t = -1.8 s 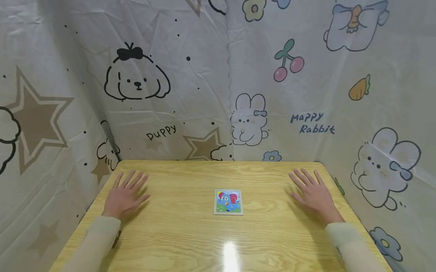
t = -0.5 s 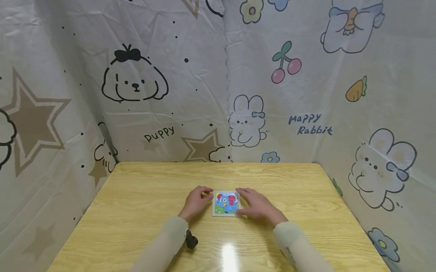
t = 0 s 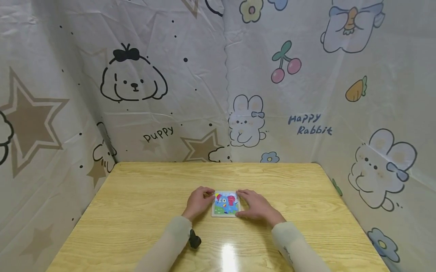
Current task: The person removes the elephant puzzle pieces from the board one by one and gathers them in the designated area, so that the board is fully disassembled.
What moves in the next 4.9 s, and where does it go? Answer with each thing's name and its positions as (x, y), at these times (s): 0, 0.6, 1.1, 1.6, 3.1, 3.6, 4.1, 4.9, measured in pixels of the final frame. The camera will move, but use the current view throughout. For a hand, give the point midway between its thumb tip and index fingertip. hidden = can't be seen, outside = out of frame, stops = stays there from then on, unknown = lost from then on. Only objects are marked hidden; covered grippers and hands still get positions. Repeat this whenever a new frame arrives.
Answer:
yellow and red corner puzzle piece: (218, 196) (218, 197) (218, 197) (219, 196) (219, 197) (220, 196) (218, 194) (202, 189)
left hand: (215, 193) (216, 194) (216, 195) (216, 194) (217, 194) (217, 194) (216, 191) (201, 185)

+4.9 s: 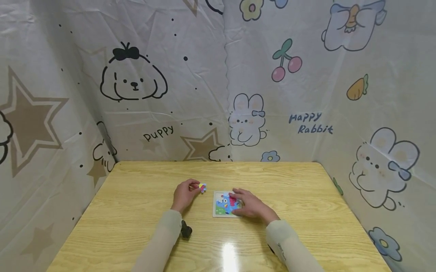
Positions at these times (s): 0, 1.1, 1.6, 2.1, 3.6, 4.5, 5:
left hand: (201, 185) (198, 187) (200, 186) (213, 194) (218, 201) (218, 199) (217, 197)

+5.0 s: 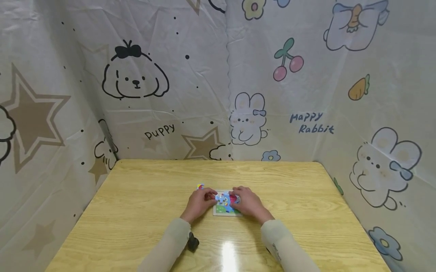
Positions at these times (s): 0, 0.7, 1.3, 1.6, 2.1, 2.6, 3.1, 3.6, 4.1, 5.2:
blue puzzle piece: (220, 198) (208, 188) (193, 184) (189, 185) stops
left hand: (217, 196) (206, 186) (191, 181) (187, 182) (186, 183) (185, 184) (185, 185) (185, 185) (187, 184) (219, 205)

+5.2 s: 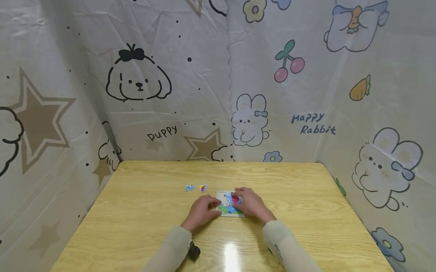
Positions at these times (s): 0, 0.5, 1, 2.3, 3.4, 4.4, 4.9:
green corner puzzle piece: (223, 209) (223, 209) (223, 209) (208, 196) (177, 186) stops
left hand: (221, 206) (221, 207) (221, 207) (207, 194) (177, 185) stops

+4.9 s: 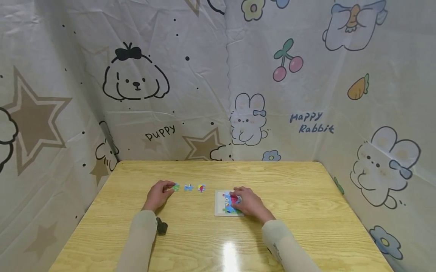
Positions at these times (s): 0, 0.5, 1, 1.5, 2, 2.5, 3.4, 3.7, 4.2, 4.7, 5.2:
left hand: (175, 186) (175, 185) (197, 186) (219, 192) (222, 194) stops

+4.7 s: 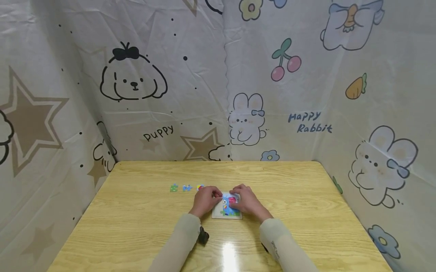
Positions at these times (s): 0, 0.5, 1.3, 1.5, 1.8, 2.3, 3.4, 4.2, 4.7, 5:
pale blue and pink puzzle piece: (226, 196) (227, 196) (227, 196) (227, 195) (227, 196) (227, 195) (215, 199) (201, 201) stops
left hand: (222, 196) (221, 195) (224, 194) (224, 194) (224, 194) (224, 193) (213, 196) (198, 199) stops

